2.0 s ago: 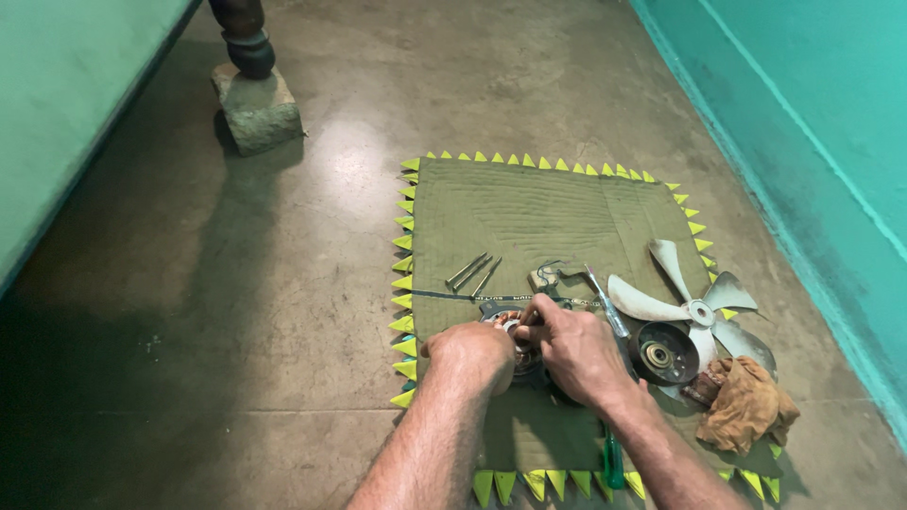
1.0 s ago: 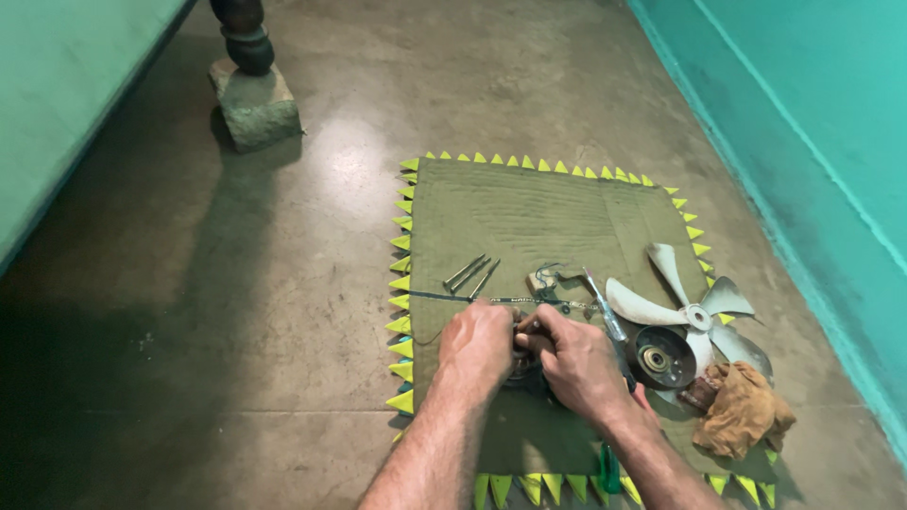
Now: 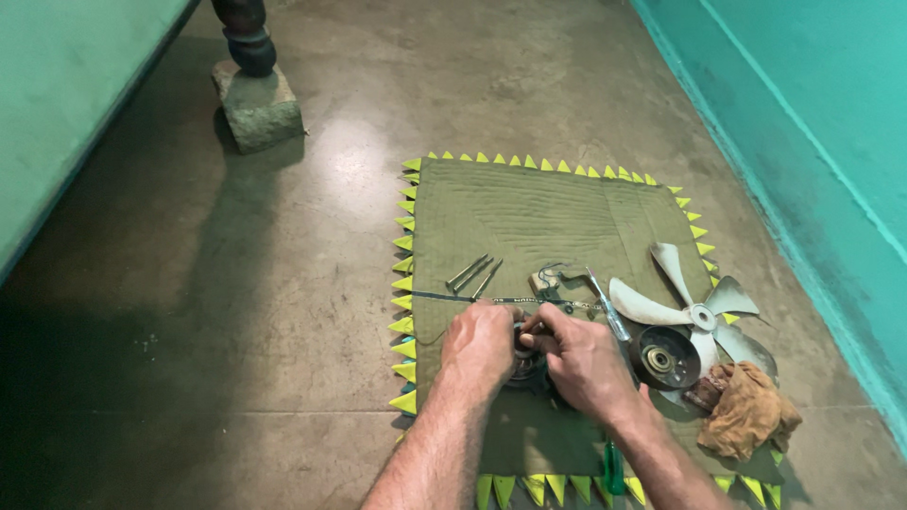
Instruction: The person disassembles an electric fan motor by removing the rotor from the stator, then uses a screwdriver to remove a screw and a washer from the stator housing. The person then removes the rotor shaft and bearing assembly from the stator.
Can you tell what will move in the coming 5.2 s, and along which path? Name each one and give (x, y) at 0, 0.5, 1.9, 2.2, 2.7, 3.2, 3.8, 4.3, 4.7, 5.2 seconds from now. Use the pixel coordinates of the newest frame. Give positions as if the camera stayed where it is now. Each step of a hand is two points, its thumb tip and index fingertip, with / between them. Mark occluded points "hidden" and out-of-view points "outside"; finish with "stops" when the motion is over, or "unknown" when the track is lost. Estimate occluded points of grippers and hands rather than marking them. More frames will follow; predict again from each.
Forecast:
metal rotor with shaft: (520, 331) (522, 335) (559, 349) (568, 360) (602, 383) (617, 387) (625, 385) (621, 381) (613, 383) (610, 382)
left hand: (517, 340)/(523, 316) (517, 340)/(515, 323) (550, 383)/(551, 329) (559, 393)/(561, 340) (596, 415)/(600, 364) (613, 421)/(619, 376) (622, 421)/(624, 372) (623, 415)/(630, 366) (613, 418)/(618, 369) (612, 417)/(615, 372)
right hand: (530, 337)/(532, 325) (532, 332)/(540, 325) (593, 351)/(587, 345) (598, 372)/(594, 359) (627, 410)/(628, 380) (628, 413)/(623, 387) (638, 411)/(632, 388) (635, 412)/(628, 383) (627, 412)/(619, 383) (623, 411)/(619, 389)

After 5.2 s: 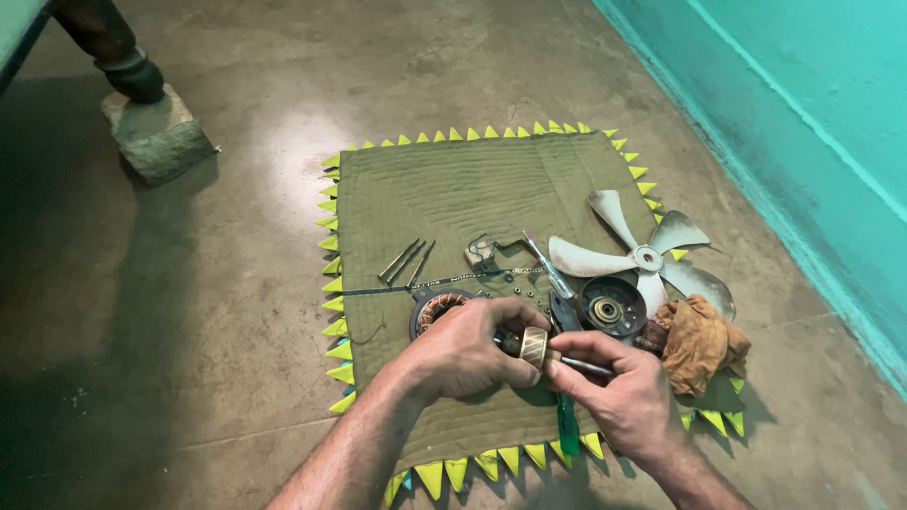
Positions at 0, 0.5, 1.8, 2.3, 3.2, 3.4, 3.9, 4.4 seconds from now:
left hand: (529, 383)/(536, 335) (522, 380)/(533, 332) (533, 370)/(535, 333) (528, 368)/(535, 333) (533, 369)/(524, 342) (526, 377)/(524, 328) (526, 358)/(519, 337) (529, 366)/(531, 327)
right hand: (555, 371)/(552, 350) (557, 370)/(555, 343) (587, 365)/(552, 345) (577, 369)/(553, 347) (573, 361)/(555, 343) (571, 361)/(554, 342) (573, 359)/(555, 339) (568, 367)/(560, 336)

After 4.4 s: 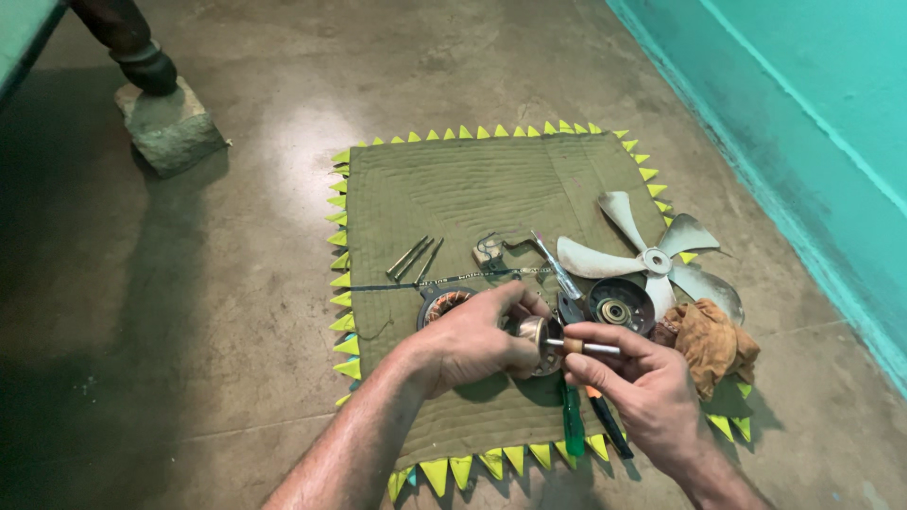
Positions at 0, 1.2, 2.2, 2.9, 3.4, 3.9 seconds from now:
metal rotor with shaft: (536, 343) (525, 288) (519, 285) (518, 288) (522, 292) (515, 287)
small dark washer: hidden (573, 347) hidden hidden hidden (491, 406)
left hand: (540, 362)/(541, 323) (526, 292)/(522, 292) (519, 285)/(516, 287) (506, 271)/(517, 287) (510, 277)/(521, 291) (505, 281)/(514, 288)
right hand: (577, 365)/(570, 333) (584, 355)/(590, 343) (480, 405)/(474, 399) (549, 355)/(530, 359) (525, 393)/(523, 374) (636, 363)/(647, 343)

